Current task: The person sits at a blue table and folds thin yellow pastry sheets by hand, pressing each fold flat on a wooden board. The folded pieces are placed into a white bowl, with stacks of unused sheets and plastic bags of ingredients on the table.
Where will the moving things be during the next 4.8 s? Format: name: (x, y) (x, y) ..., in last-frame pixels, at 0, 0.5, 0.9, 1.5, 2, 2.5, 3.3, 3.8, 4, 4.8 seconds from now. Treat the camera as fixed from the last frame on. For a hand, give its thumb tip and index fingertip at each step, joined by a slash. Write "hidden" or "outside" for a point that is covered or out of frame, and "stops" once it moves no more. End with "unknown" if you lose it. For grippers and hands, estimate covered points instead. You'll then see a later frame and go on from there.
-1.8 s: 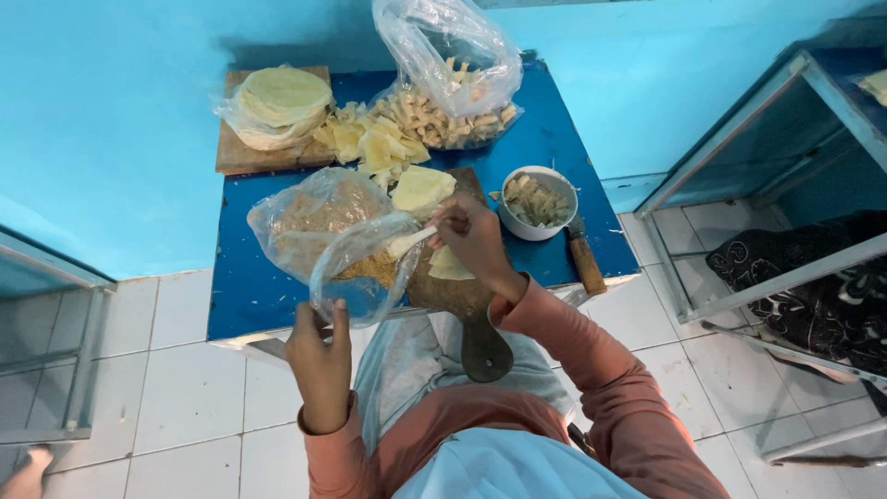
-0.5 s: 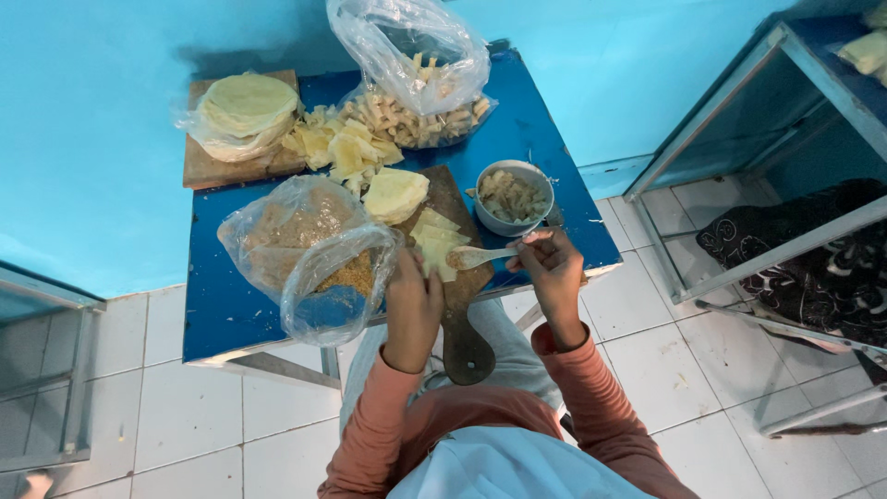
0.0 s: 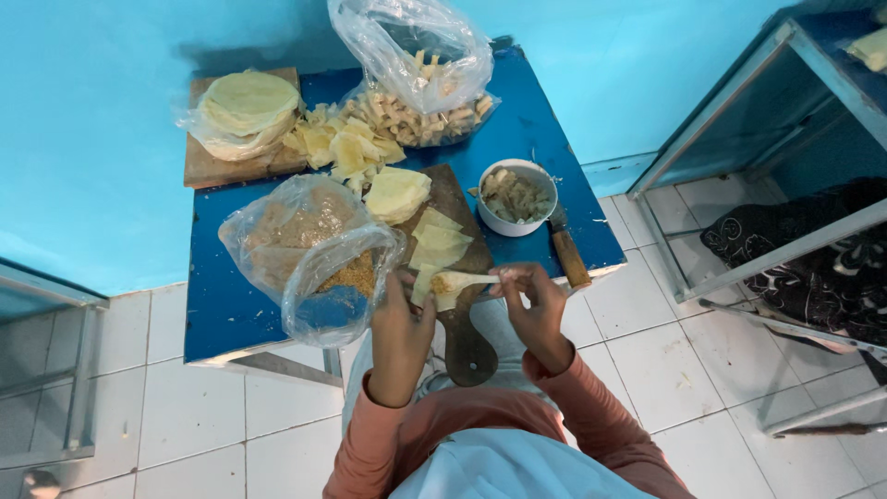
white plastic spoon: (463, 280) (449, 291) (409, 260) (354, 281) stops
left hand: (430, 295)/(411, 276) (413, 293)/(408, 286) (424, 301)/(422, 293) (434, 302)/(434, 288) (435, 300)/(432, 287) (437, 302)/(435, 291) (428, 293)/(426, 285) (431, 302)/(427, 288) (429, 299)/(426, 288) (421, 285)/(425, 280)
right hand: (505, 276)/(507, 273) (499, 313)/(495, 314) (453, 258)/(455, 237) (459, 282)/(469, 248) (447, 289)/(458, 260) (449, 314)/(447, 267) (447, 287)/(435, 253) (446, 298)/(440, 269) (445, 296)/(437, 273) (438, 280)/(424, 252)

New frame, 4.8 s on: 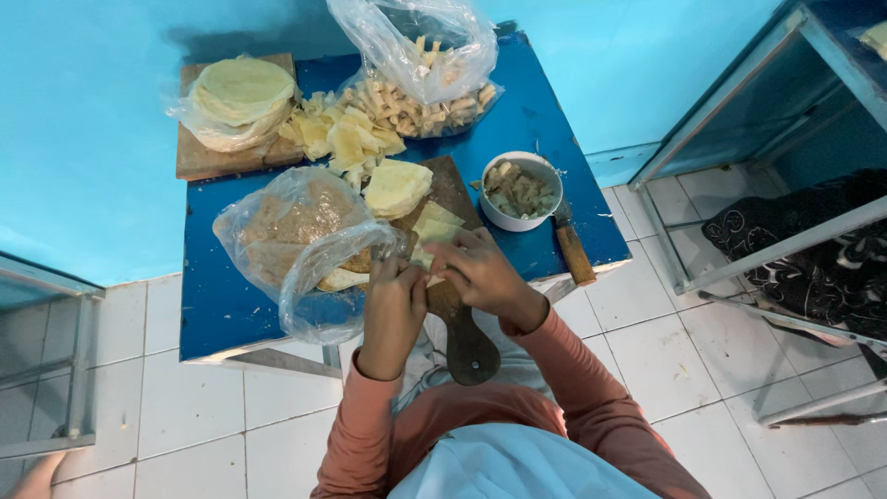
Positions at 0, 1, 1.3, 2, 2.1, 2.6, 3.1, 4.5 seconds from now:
white plastic spoon: (349, 279) (349, 279) (349, 279) (349, 279) (349, 279) (350, 283) (371, 259) (491, 233)
thin yellow pastry sheet: (430, 272) (422, 258) (432, 259) outside hidden hidden hidden hidden
left hand: (422, 280)/(425, 275) (410, 272)/(406, 255) (434, 270)/(409, 245) (374, 288)/(352, 269) (351, 291)/(330, 279) (305, 310)/(264, 302) (336, 308)/(278, 291) (434, 262)/(418, 247)
right hand: (439, 275)/(424, 247) (434, 256)/(431, 230) (447, 261)/(454, 212) (450, 166)/(460, 95) (418, 220)/(405, 178) (389, 274)/(370, 251) (394, 248)/(393, 238) (531, 222)/(543, 216)

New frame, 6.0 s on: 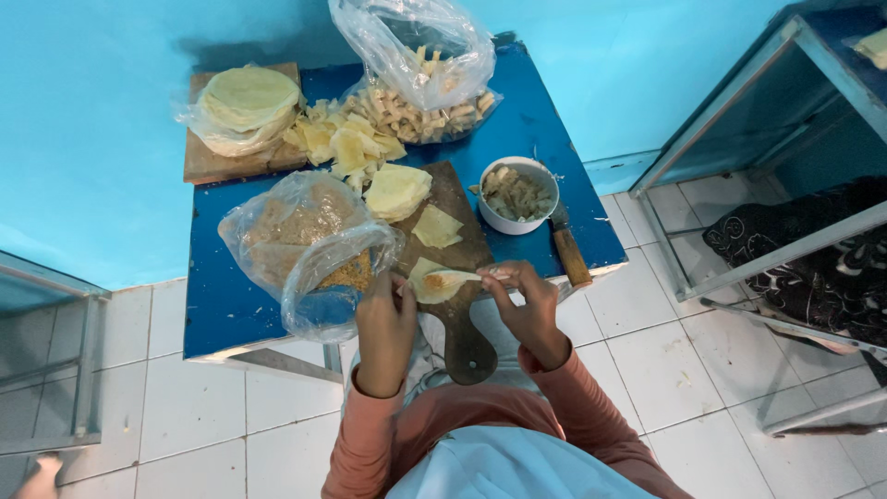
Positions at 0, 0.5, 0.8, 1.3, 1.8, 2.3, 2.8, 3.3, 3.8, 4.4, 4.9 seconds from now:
white plastic spoon: (455, 277) (450, 275) (400, 257) (374, 256) stops
thin yellow pastry sheet: (435, 281) (437, 282) (432, 283) (437, 280) (430, 278) (428, 278) (428, 276) (429, 275) (426, 275) (427, 271) (422, 266)
left hand: (408, 286)/(402, 287) (417, 284)/(413, 283) (414, 296)/(419, 285) (427, 295)/(428, 287) (430, 296)/(428, 285) (430, 300)/(429, 291) (430, 296)/(428, 288) (422, 287)/(423, 279) (429, 294)/(426, 283) (422, 281)/(423, 274) (420, 277)/(418, 268)
right hand: (487, 277)/(495, 271) (495, 286)/(505, 282) (437, 251)/(440, 234) (462, 283)/(470, 266) (449, 286)/(455, 267) (449, 303)/(437, 267) (446, 301)/(437, 268) (446, 280)/(433, 249) (445, 291)/(434, 262) (444, 272)/(425, 243) (437, 270)/(422, 241)

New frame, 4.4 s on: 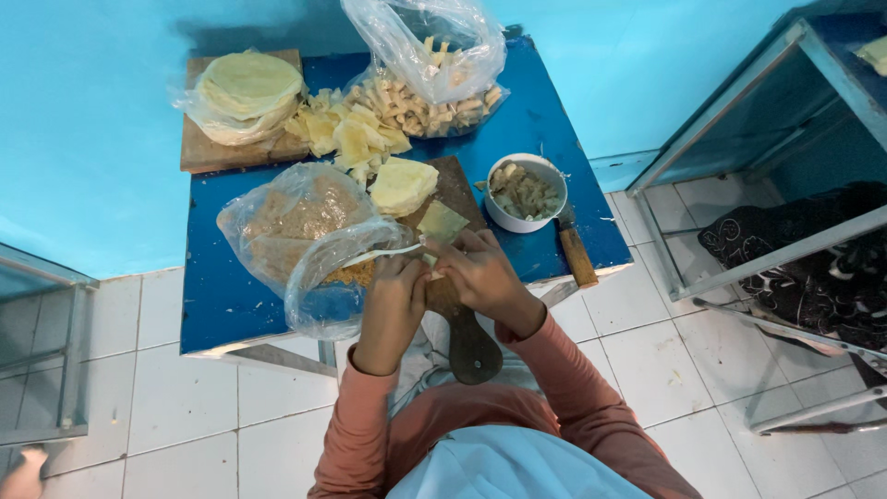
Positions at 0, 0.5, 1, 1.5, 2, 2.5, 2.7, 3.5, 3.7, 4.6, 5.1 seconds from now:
white plastic spoon: (380, 254) (380, 254) (380, 254) (380, 254) (380, 254) (372, 257) (375, 256) (369, 259) (373, 261) (501, 227) (484, 250)
thin yellow pastry sheet: (434, 269) (429, 264) (426, 256) (450, 259) hidden hidden hidden hidden hidden hidden hidden
thin yellow pastry sheet: (442, 222) (442, 222) (442, 222) (442, 222) (442, 222) (442, 222) (442, 222) (442, 222) (442, 222) (447, 221) (447, 257)
left hand: (424, 277)/(425, 270) (422, 274)/(420, 265) (410, 266)/(411, 252) (418, 273)/(405, 253) (377, 284)/(363, 268) (345, 290)/(334, 280) (342, 293)/(332, 286) (323, 298)/(267, 283) (312, 300)/(263, 286) (429, 226)/(421, 213) (436, 258)/(424, 239)
right hand: (446, 269)/(428, 239) (439, 266)/(426, 237) (438, 258)/(426, 237) (462, 268)/(454, 231) (436, 196)/(433, 160) (410, 260)/(391, 239) (406, 256)/(391, 236) (387, 246)/(386, 232) (398, 246)/(397, 229) (538, 227)/(553, 215) (520, 246)/(532, 234)

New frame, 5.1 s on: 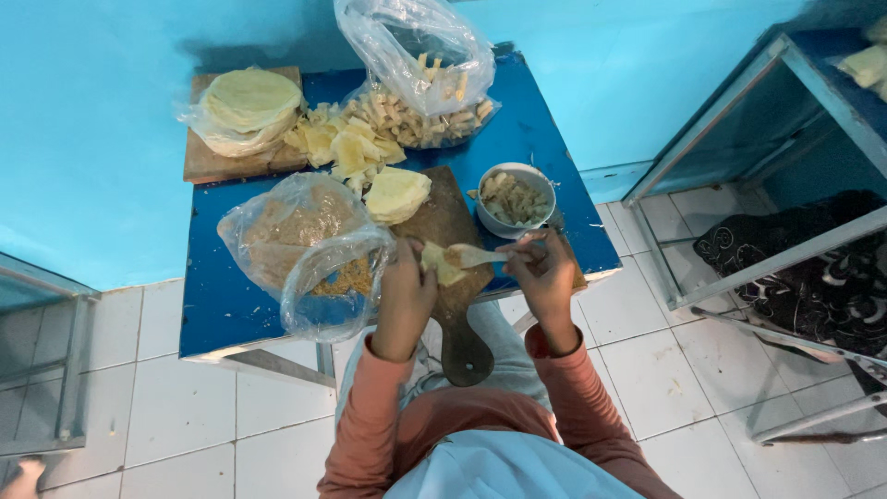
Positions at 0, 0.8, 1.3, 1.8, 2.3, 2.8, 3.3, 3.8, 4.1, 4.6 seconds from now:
white plastic spoon: (478, 256) (452, 287) (352, 279) stops
thin yellow pastry sheet: (441, 263) (437, 291) (428, 288) (440, 289) (433, 286) (435, 287) (431, 286) (431, 279) stops
left hand: (431, 265)/(419, 247) (413, 295)/(413, 287) (422, 301)/(425, 292) (428, 301)/(432, 288) (430, 303)/(432, 284) (430, 305)/(435, 293) (432, 317)/(436, 298) (431, 305)/(435, 296) (433, 296)/(430, 289) (430, 300)/(428, 292)
right hand: (513, 253)/(525, 241) (491, 300)/(494, 299) (431, 263)/(409, 225) (459, 292)/(467, 259) (448, 298)/(456, 267) (450, 314)/(453, 275) (449, 309)/(439, 289) (450, 306)/(443, 277) (449, 294)/(444, 268) (444, 293)/(432, 260)

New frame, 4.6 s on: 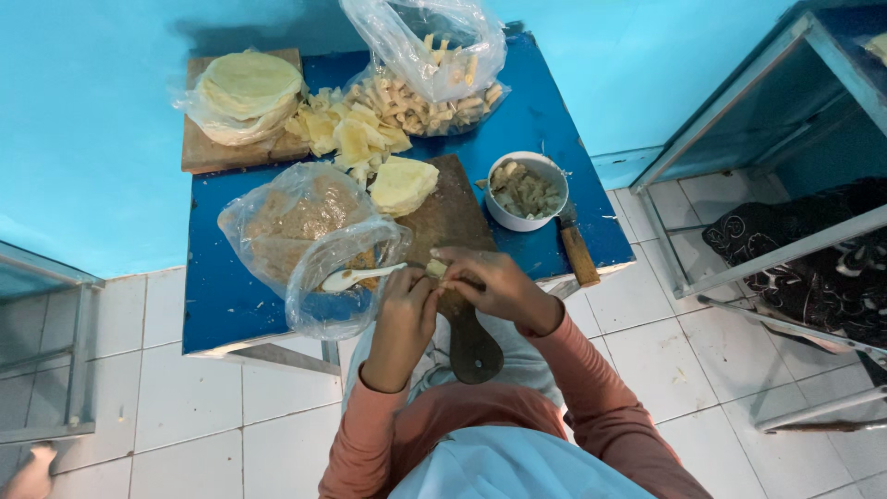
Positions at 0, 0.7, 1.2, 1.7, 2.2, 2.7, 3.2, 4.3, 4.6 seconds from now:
thin yellow pastry sheet: (438, 272) (438, 274) (433, 268) (437, 250) (441, 266) (449, 267) (495, 78) hidden hidden
left hand: (436, 293)/(434, 285) (427, 273)/(429, 269) (425, 270)/(425, 265) (415, 266)/(411, 245) (439, 272)/(427, 244) (432, 277)/(419, 244) (453, 291)/(442, 260) (461, 304)/(453, 271) (460, 303)/(453, 272)
right hand: (450, 285)/(439, 252) (444, 281)/(433, 248) (444, 273)/(430, 242) (444, 257)/(455, 198) (453, 271)/(459, 209) (462, 265)/(453, 215) (491, 80)/(515, 3) (416, 182)/(385, 146) (415, 199)/(377, 169)

